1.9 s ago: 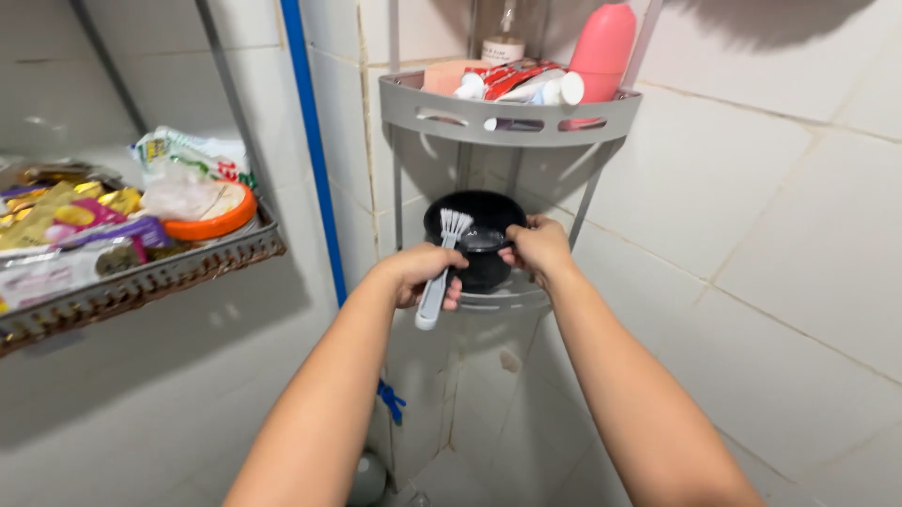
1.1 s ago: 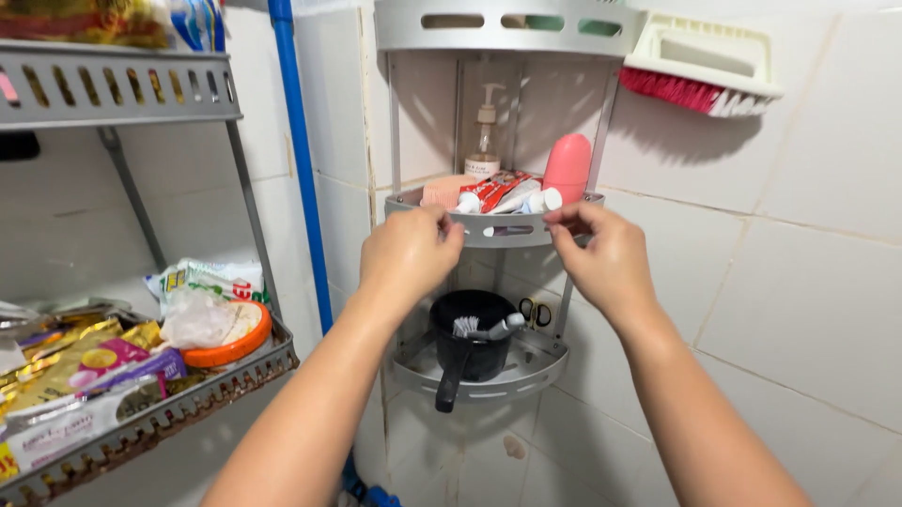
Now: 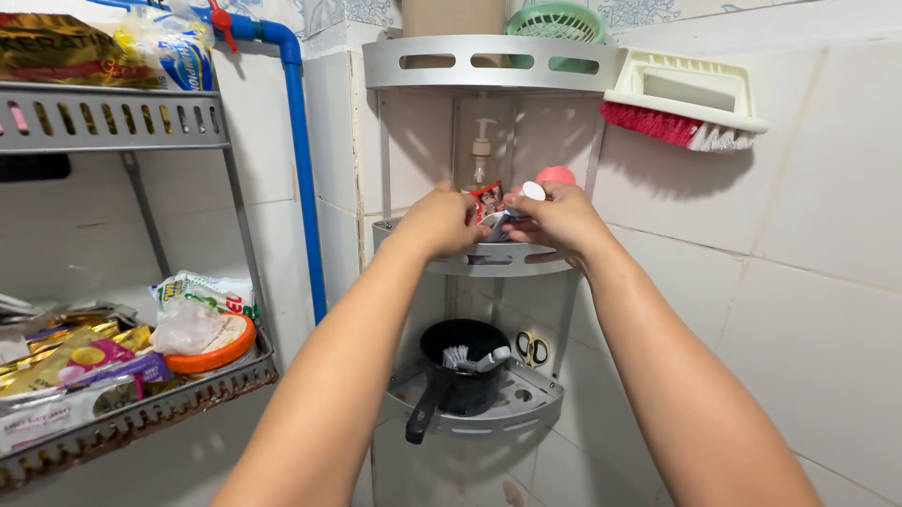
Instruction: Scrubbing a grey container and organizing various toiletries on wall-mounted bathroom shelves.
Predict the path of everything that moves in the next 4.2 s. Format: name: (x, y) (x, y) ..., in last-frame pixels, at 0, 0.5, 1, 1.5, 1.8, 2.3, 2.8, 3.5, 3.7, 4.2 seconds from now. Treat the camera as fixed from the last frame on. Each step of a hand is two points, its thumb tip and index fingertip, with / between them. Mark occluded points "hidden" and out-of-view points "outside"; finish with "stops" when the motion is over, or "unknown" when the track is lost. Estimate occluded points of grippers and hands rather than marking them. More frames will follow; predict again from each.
red toothpaste tube: (485, 201) (466, 135) (146, 152) outside (19, 221) outside (44, 258) (21, 279) stops
white tube with red cap: hidden (482, 178) (169, 202) outside outside outside (61, 229) (111, 260) stops
flat blue tube with white cap: (513, 208) (567, 176) (334, 198) (143, 217) (86, 241) hidden hidden hidden hidden hidden
pink oval scalp brush: (459, 202) (459, 202) (459, 202) (459, 202) (459, 202) (459, 202) (459, 202) (459, 202) (459, 202) (439, 201)
left hand: (495, 247)/(467, 232) (442, 181)/(440, 172) (75, 210)/(70, 187) outside outside outside outside (143, 224)/(164, 185) (263, 233)/(284, 202) (412, 195)/(421, 185)
right hand: (510, 196)/(509, 199) (586, 159)/(578, 153) (355, 180)/(357, 166) (166, 216)/(168, 198) (132, 234)/(103, 207) outside/(26, 245) (120, 245)/(75, 205) (204, 207)/(196, 197) (329, 208)/(324, 199) (464, 219)/(450, 213)

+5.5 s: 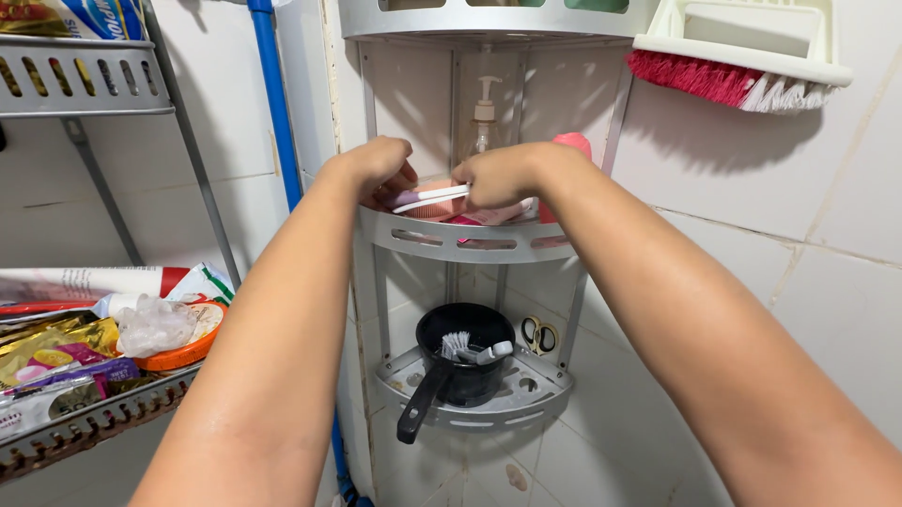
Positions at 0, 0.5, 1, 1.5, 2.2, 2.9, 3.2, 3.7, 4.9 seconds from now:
pink oval scalp brush: (434, 201) (443, 184) (301, 96) outside outside outside outside outside outside
purple and white toothbrushes: (430, 197) (449, 215) (407, 128) outside (24, 202) (82, 190) (48, 282) (37, 289) (37, 313)
pink and white tube: (490, 215) (467, 222) (284, 240) outside (18, 243) (15, 252) outside (3, 269) (3, 269)
left hand: (404, 154)/(414, 176) (450, 217)/(428, 209) (316, 138)/(291, 64) outside outside outside outside outside (457, 159)/(442, 133)
right hand: (472, 211)/(462, 201) (488, 223)/(464, 213) (449, 117)/(447, 115) (24, 277)/(69, 261) (32, 243)/(47, 242) (49, 207)/(79, 222) (54, 279)/(88, 276) (83, 299)/(56, 282) (557, 184)/(611, 107)

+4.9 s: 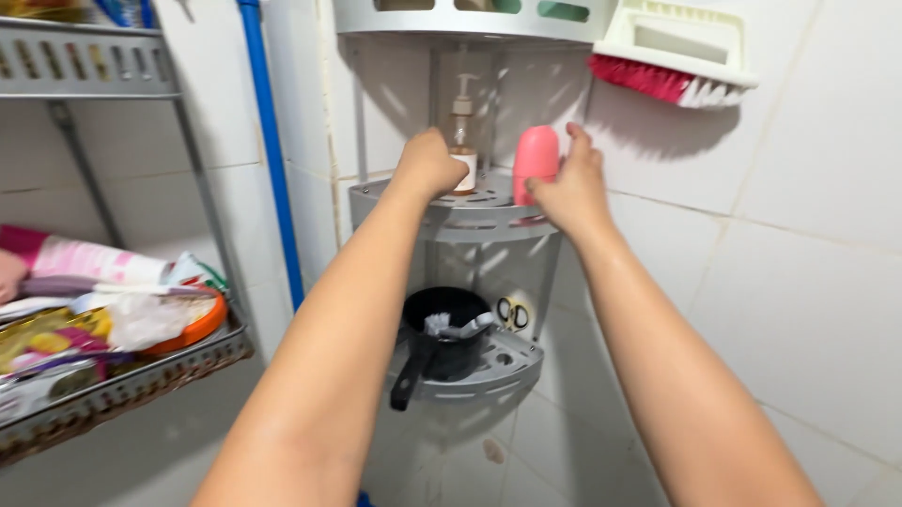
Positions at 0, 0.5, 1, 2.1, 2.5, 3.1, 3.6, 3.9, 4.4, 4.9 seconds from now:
black plastic water dipper: (447, 332) (447, 332) (447, 332) (447, 332) (447, 332) (447, 332) (447, 332) (447, 332) (447, 332) (421, 351)
grey long-handled scrub brush: (459, 330) (459, 330) (459, 330) (459, 330) (459, 330) (459, 330) (459, 330) (459, 330) (434, 352) (446, 347)
clear pump bottle of body wash: (461, 144) (460, 155) (461, 157) outside outside outside outside outside outside hidden
pink capsule-shaped case: (536, 166) (520, 168) (518, 154) (9, 231) outside outside outside outside stops
left hand: (458, 162)/(445, 142) (480, 164)/(447, 135) (477, 159)/(448, 145) outside/(21, 168) outside outside outside outside (358, 383)/(381, 343) (401, 349)/(380, 326)
right hand: (538, 180)/(575, 122) (497, 200)/(556, 126) (501, 190)/(529, 149) (74, 236)/(101, 181) outside outside outside outside (460, 352)/(445, 344) (454, 360)/(454, 337)

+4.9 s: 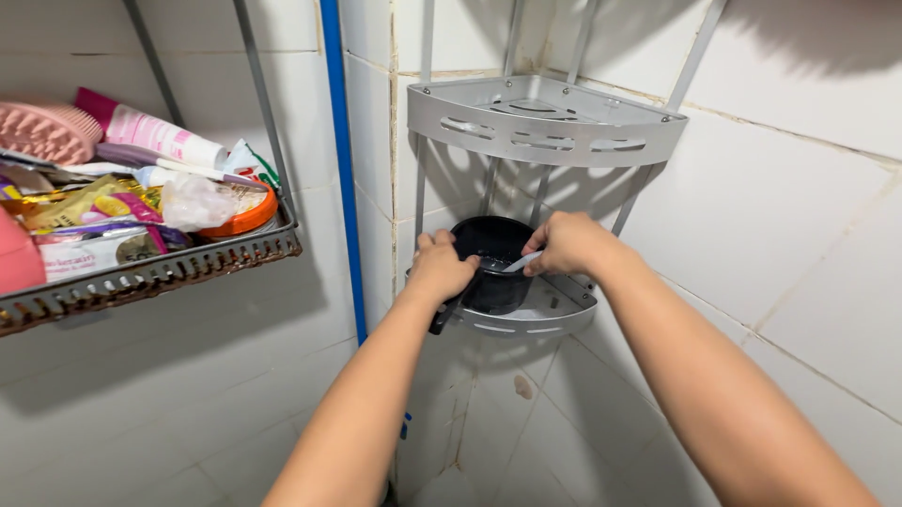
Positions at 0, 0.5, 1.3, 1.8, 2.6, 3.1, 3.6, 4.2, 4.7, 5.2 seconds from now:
black plastic water dipper: (492, 265) (493, 263) (505, 264) (501, 274) (506, 268) (493, 268) (498, 247) stops
grey long-handled scrub brush: (521, 262) (528, 256) (518, 259) (534, 263) (526, 272) (516, 263) (591, 198) (642, 58) (586, 72) (586, 62)
left hand: (473, 261)/(452, 237) (481, 265)/(477, 292) (489, 259)/(479, 281) (473, 259)/(464, 257) (473, 248)/(468, 240) (453, 247)/(457, 233) (486, 187)/(503, 177) (505, 87)/(514, 77) (489, 89)/(508, 49) (499, 97)/(511, 68)
right hand: (530, 275)/(530, 254) (537, 242)/(550, 239) (528, 251)/(533, 250) (545, 251)/(568, 247) (537, 257)/(552, 262) (539, 252)/(551, 256) (637, 212)/(624, 191) (708, 59)/(709, 29) (635, 61)/(634, 68) (620, 53)/(624, 56)

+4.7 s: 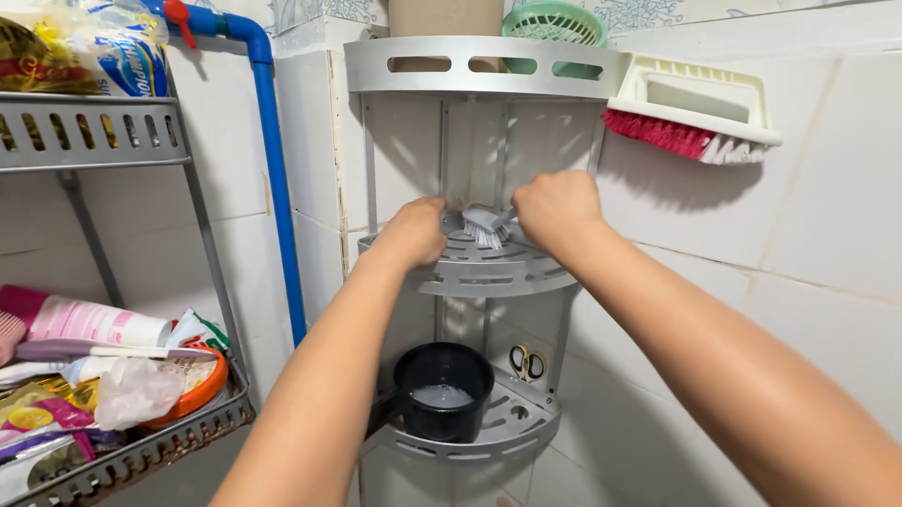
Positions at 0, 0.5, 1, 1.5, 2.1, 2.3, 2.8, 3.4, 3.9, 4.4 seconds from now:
grey long-handled scrub brush: (507, 217) (507, 210) (485, 209) (490, 208) (511, 214) (584, 225) (587, 223) (487, 225) (480, 223) (500, 228)
left hand: (429, 233)/(444, 200) (439, 238)/(448, 212) (419, 217)/(434, 187) (429, 220)/(445, 188) (442, 219)/(450, 189) (439, 223)/(453, 193) (436, 220)/(453, 193) (413, 203)/(437, 159) (416, 188)/(428, 157) (414, 189)/(428, 159)
right hand: (541, 212)/(543, 216) (529, 207)/(533, 207) (496, 211)/(502, 208) (510, 211)/(512, 213) (527, 217)/(536, 222) (593, 222)/(609, 220) (588, 218)/(601, 220) (511, 234)/(516, 227) (499, 229)/(511, 218) (513, 227)/(527, 222)

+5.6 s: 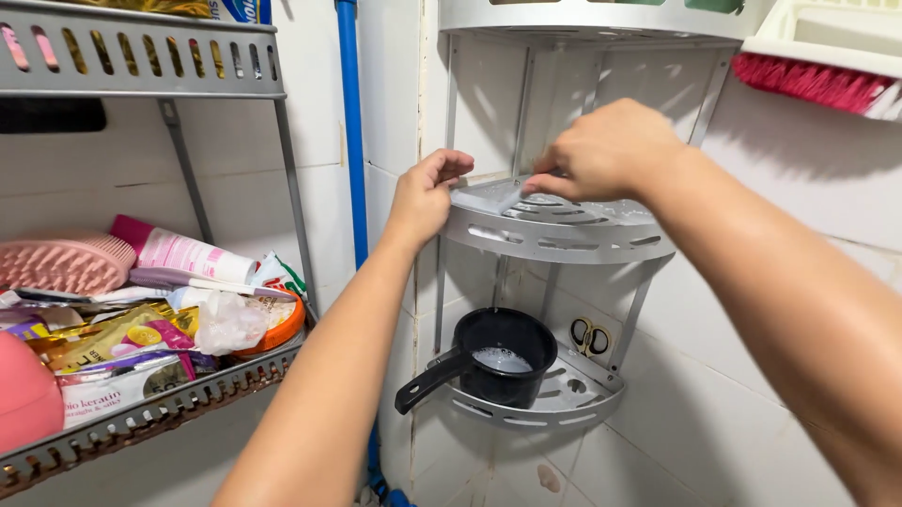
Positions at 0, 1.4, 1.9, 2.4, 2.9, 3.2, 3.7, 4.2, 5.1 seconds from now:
grey long-handled scrub brush: (528, 189) (573, 173) (570, 152) (630, 142) (622, 156) (540, 161) (559, 147) (600, 142) (562, 183)
left hand: (441, 186)/(469, 162) (512, 206)/(511, 203) (445, 187)/(475, 164) (419, 203)/(443, 182) (426, 204)/(443, 196) (430, 207)/(448, 196) (424, 206)/(448, 191) (426, 203)/(449, 190) (453, 189)/(451, 190)
right hand: (531, 193)/(546, 178) (628, 182)/(611, 150) (618, 104)/(628, 105) (672, 85)/(667, 104) (678, 101)/(674, 116) (552, 108)/(581, 112) (555, 84)/(595, 88) (608, 83)/(644, 92) (552, 162)/(550, 175)

